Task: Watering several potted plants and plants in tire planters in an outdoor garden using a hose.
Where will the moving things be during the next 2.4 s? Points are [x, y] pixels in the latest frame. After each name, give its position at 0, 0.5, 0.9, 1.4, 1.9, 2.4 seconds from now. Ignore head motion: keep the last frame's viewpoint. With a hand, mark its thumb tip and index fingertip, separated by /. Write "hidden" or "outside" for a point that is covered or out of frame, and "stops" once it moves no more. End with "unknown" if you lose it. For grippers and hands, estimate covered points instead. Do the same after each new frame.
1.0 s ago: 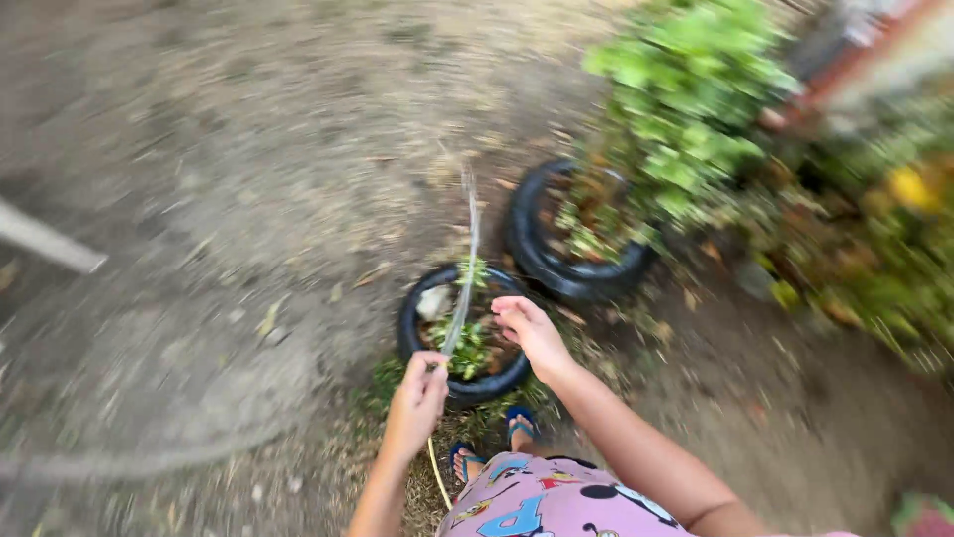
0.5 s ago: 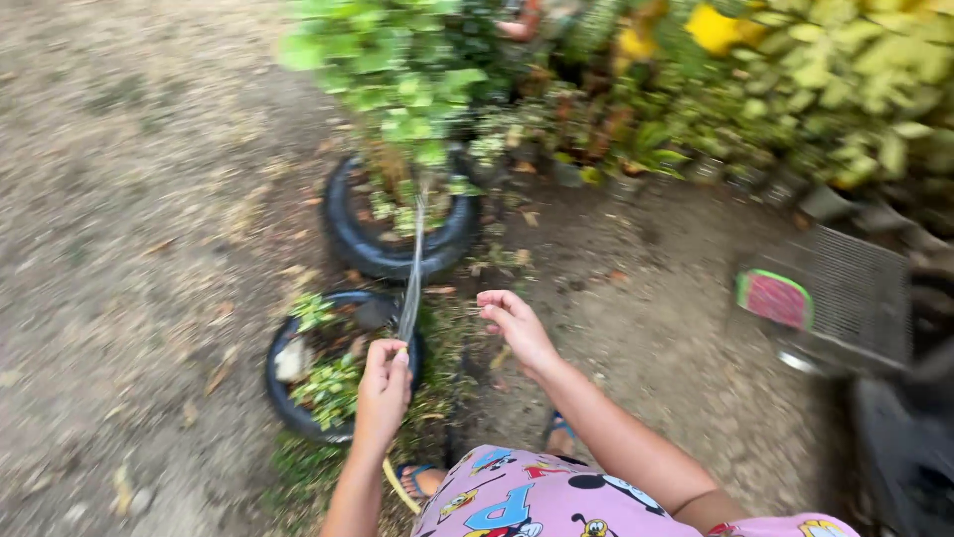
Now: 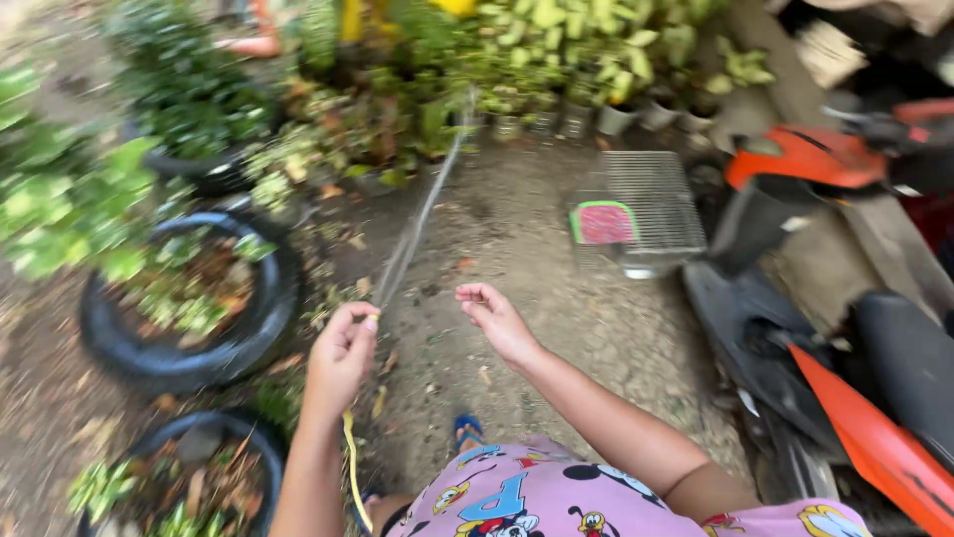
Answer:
yellow garden hose: [352, 447] [460, 287] [479, 232] [507, 186] [523, 159] [542, 145]
left hand: [373, 324]/[377, 315] [467, 178]/[468, 173] [494, 131]/[494, 128] [519, 93]/[519, 92] [539, 71]/[538, 70] [557, 61]/[555, 60]
right hand: [466, 307]/[458, 294] [582, 241]/[575, 231] [613, 193]/[607, 186] [631, 146]/[624, 140] [651, 103]/[642, 99] [661, 88]/[651, 84]

